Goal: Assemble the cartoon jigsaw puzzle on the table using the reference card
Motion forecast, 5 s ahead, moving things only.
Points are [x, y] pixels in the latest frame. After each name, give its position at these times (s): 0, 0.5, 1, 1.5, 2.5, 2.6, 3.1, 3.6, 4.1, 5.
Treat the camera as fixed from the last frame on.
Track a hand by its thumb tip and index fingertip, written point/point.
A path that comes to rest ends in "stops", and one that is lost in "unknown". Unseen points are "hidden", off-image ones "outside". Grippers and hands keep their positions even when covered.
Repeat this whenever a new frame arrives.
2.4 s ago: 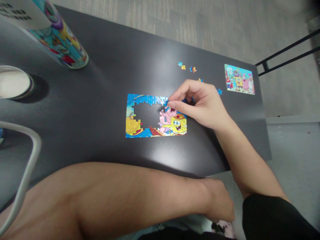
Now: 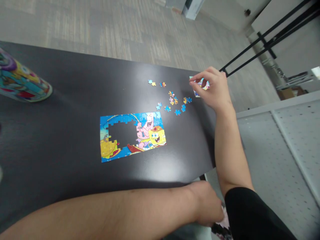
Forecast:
pink and yellow puzzle piece: [172, 100] [172, 100] [172, 100] [169, 106] [139, 136] [138, 141] [133, 143] [135, 138] stops
left hand: [210, 221]/[201, 220] [209, 222]/[201, 222] [214, 219]/[204, 223] [213, 221]/[208, 222] [217, 219]/[215, 232] [217, 218]/[217, 231] [220, 221]/[218, 236] [219, 222]/[217, 235] [219, 223]/[214, 232] [211, 220]/[212, 219]
right hand: [189, 85]/[188, 85] [175, 106]/[176, 100] [171, 108]/[172, 100] [169, 113]/[171, 106] [140, 144]/[135, 134] [139, 146]/[138, 139] [135, 145]/[133, 148] [133, 144]/[135, 137] [129, 134]/[138, 125] [168, 97]/[169, 96]

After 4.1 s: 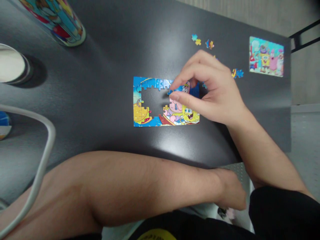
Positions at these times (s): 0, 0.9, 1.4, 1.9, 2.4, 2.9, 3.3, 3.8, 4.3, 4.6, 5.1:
blue, red and orange puzzle piece: [210, 44] [210, 44] [205, 48] [200, 59] [159, 110] [157, 112] [160, 110] stops
left hand: [226, 204]/[220, 209] [221, 200]/[225, 200] [222, 200]/[225, 201] [221, 200]/[213, 201] [225, 200]/[219, 209] [226, 206]/[219, 209] [226, 204]/[218, 208] [222, 200]/[221, 201] stops
right hand: [165, 99]/[173, 92] [208, 65]/[209, 63] [201, 56]/[202, 52] [192, 66]/[195, 61] [159, 113]/[161, 111] [154, 114]/[158, 112] [163, 90]/[163, 88] [224, 32]/[227, 40] [202, 69]/[213, 60] [201, 70]/[214, 63] [199, 68]/[203, 60]

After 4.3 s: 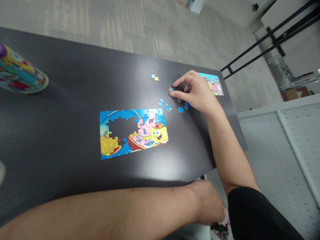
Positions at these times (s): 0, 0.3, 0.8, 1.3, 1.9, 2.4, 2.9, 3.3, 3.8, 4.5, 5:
yellow, pink and blue puzzle piece: [171, 90] [172, 91] [160, 98] [135, 128] [134, 132] [136, 129] stops
blue puzzle piece with orange stripe: [179, 100] [179, 100] [179, 100] [179, 100] [179, 100] [179, 100] [179, 100] [178, 98] [137, 122] [129, 131] [129, 131]
left hand: [210, 219]/[210, 219] [210, 220]/[211, 219] [211, 218]/[210, 219] [215, 218]/[209, 227] [218, 222]/[217, 233] [217, 220]/[218, 231] [211, 217]/[205, 220] [212, 218]/[203, 219] [214, 216]/[208, 224] [217, 216]/[217, 229] [214, 217]/[206, 221]
right hand: [168, 96]/[174, 89] [166, 98]/[175, 92] [156, 103]/[162, 94] [135, 140]/[141, 126] [138, 132]/[140, 132] [137, 129]/[136, 113] [184, 94]/[187, 88] [177, 105]/[180, 97] [139, 126]/[139, 119] [133, 133]/[130, 131] [177, 87]/[186, 87]

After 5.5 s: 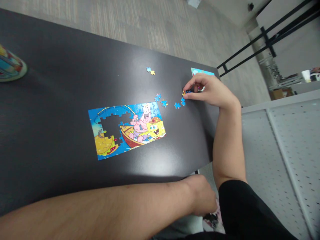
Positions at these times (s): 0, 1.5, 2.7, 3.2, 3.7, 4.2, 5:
blue puzzle piece: [158, 97] [156, 100] [129, 118] stops
left hand: [206, 208]/[198, 211] [205, 208]/[198, 215] [208, 209]/[203, 218] [210, 208]/[207, 221] [209, 209]/[206, 217] [208, 208]/[201, 217] [204, 208]/[198, 211]
right hand: [180, 99]/[185, 93] [153, 108]/[160, 101] [127, 125]/[126, 119] [131, 123]/[122, 114] [135, 115]/[131, 115] [138, 121]/[129, 119] [183, 81]/[184, 83]

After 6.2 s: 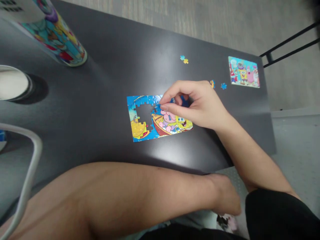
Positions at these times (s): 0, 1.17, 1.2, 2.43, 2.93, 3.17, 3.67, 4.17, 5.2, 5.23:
yellow puzzle piece with dark markings: [213, 84] hidden hidden [156, 113] [146, 127] stops
blue puzzle piece with yellow tip: [197, 96] [197, 96] [197, 96] [197, 96] [197, 96] [197, 96] [197, 96] [195, 97] [174, 99] [172, 99]
left hand: [221, 206]/[216, 213] [224, 207]/[219, 216] [224, 207]/[219, 215] [223, 208]/[221, 215] [221, 204]/[223, 219] [222, 207]/[221, 221] [220, 205]/[213, 210] [220, 206]/[213, 209] [226, 205]/[221, 196] [227, 205]/[220, 191]
right hand: [161, 106]/[160, 107] [179, 78]/[177, 79] [186, 74]/[185, 74] [158, 118]/[160, 116] [148, 128]/[151, 133] [148, 126]/[149, 126] [207, 88]/[215, 86] [191, 106]/[199, 98] [172, 108]/[173, 98] [168, 109]/[169, 98]

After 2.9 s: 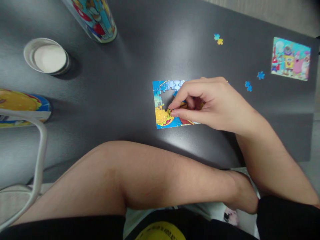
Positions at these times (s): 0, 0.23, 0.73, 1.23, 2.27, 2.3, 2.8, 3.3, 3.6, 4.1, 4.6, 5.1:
blue puzzle piece with yellow tip: [228, 83] [228, 83] [228, 83] [228, 84] [208, 82] [205, 82] [162, 106] [165, 107] [168, 103] [168, 104] [171, 101] [171, 101]
left hand: [228, 199]/[228, 212] [230, 201]/[228, 213] [229, 200]/[222, 203] [230, 201]/[222, 202] [235, 201]/[230, 191] [235, 201]/[230, 187] [227, 205]/[230, 210] [236, 204]/[229, 187] [233, 205]/[236, 211] [233, 206]/[232, 206] [230, 198]/[230, 197] [227, 201]/[230, 200]
right hand: [172, 113]/[174, 118] [171, 111]/[172, 112] [243, 74]/[254, 72] [219, 94]/[230, 86] [205, 91]/[203, 82] [202, 93]/[199, 81] [162, 109]/[164, 107] [169, 104]/[162, 106] [166, 103]/[169, 101] [165, 109]/[172, 104] [192, 73]/[195, 73] [261, 67]/[269, 66]

